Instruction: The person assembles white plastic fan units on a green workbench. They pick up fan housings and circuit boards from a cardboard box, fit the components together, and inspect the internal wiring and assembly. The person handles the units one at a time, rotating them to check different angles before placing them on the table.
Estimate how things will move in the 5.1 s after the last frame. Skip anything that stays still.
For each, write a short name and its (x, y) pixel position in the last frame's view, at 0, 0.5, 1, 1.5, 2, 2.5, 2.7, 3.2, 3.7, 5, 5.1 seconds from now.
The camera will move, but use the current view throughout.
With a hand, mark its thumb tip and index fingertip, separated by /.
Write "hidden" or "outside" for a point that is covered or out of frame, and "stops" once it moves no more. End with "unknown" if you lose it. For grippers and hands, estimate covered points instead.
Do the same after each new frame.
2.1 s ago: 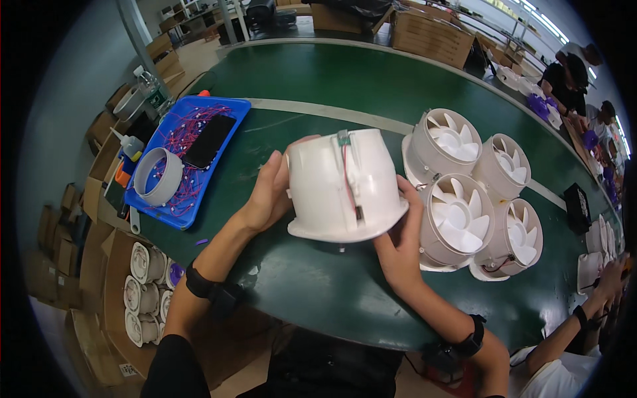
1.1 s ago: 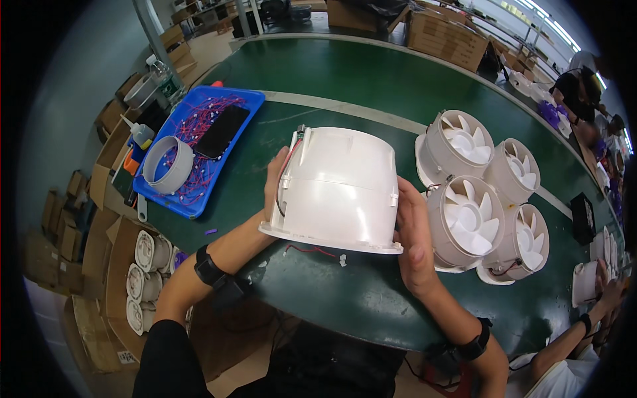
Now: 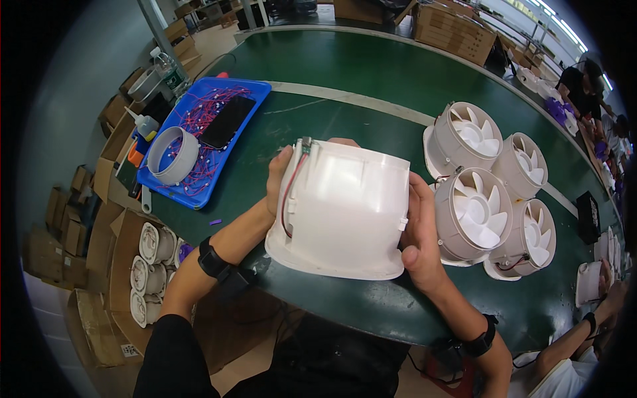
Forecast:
white plastic fan unit: (343, 209) (341, 208) (339, 172) (356, 167) (294, 134) (333, 172) (346, 216) (342, 217) (333, 215) (308, 163) (308, 157)
left hand: (280, 144)/(342, 153) (292, 139)/(349, 151) (289, 127)/(338, 131) (307, 127)/(348, 133) (273, 127)/(324, 126) (278, 132)/(332, 131) (289, 140)/(354, 140) (284, 133)/(351, 138) (274, 131)/(344, 130) (275, 117)/(327, 118) (271, 117)/(325, 117)
right hand: (404, 256)/(405, 167) (398, 271)/(406, 169) (385, 272)/(406, 166) (404, 234)/(416, 162) (451, 200)/(383, 265) (436, 208)/(389, 295) (415, 215)/(370, 293) (403, 230)/(337, 275) (386, 243)/(367, 297) (376, 234)/(374, 229) (379, 230)/(379, 220)

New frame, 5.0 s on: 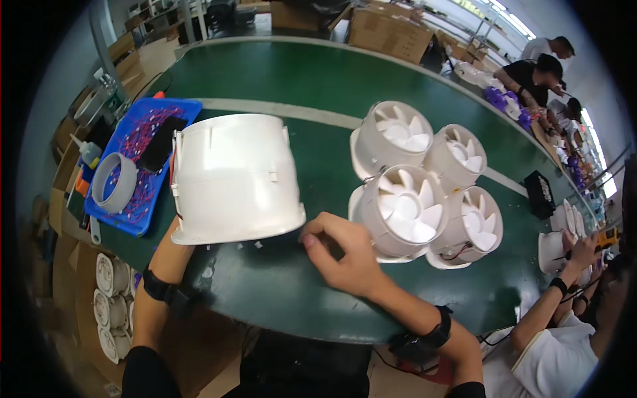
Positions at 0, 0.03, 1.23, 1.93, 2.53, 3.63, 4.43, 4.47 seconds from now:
white plastic fan unit: (235, 179) (234, 173) (274, 203) (277, 172) (270, 154) (294, 169) stops
left hand: (199, 137)/(252, 132) (195, 137)/(249, 131) (217, 159)/(251, 137) (197, 230)/(231, 160) (232, 212)/(215, 119) (278, 230)/(234, 142) (273, 244)/(228, 135) (270, 237)/(224, 130)
right hand: (307, 241)/(305, 237) (309, 238)/(308, 228) (296, 248)/(323, 171) (331, 217)/(330, 173) (321, 220)/(330, 170) (284, 240)/(351, 159) (292, 240)/(345, 163) (294, 238)/(345, 162)

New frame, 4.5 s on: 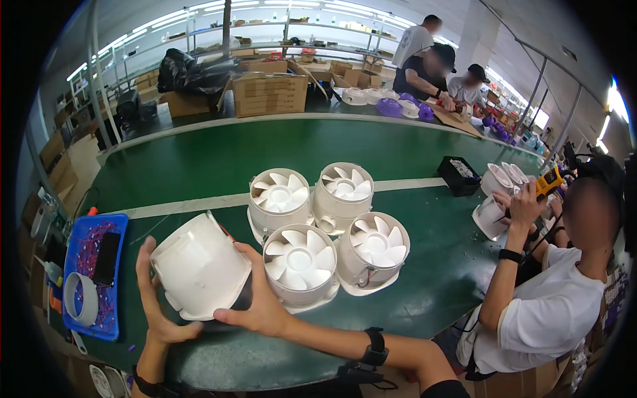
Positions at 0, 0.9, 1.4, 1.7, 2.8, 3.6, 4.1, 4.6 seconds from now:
white plastic fan unit: (200, 266) (208, 267) (209, 279) (205, 283) (194, 291) (189, 292) (194, 295) (202, 293)
left hand: (201, 319)/(143, 245) (164, 279)/(182, 243) (152, 272)/(185, 248) (148, 281)/(182, 248) (133, 277)/(166, 237) (128, 275)/(165, 239) (131, 284)/(165, 241) (147, 299)/(170, 238)
right hand: (216, 315)/(237, 243) (273, 253)/(216, 277) (271, 257)/(217, 281) (266, 259)/(216, 282) (244, 275)/(210, 275) (244, 275)/(211, 270) (244, 280)/(213, 271) (254, 264)/(215, 272)

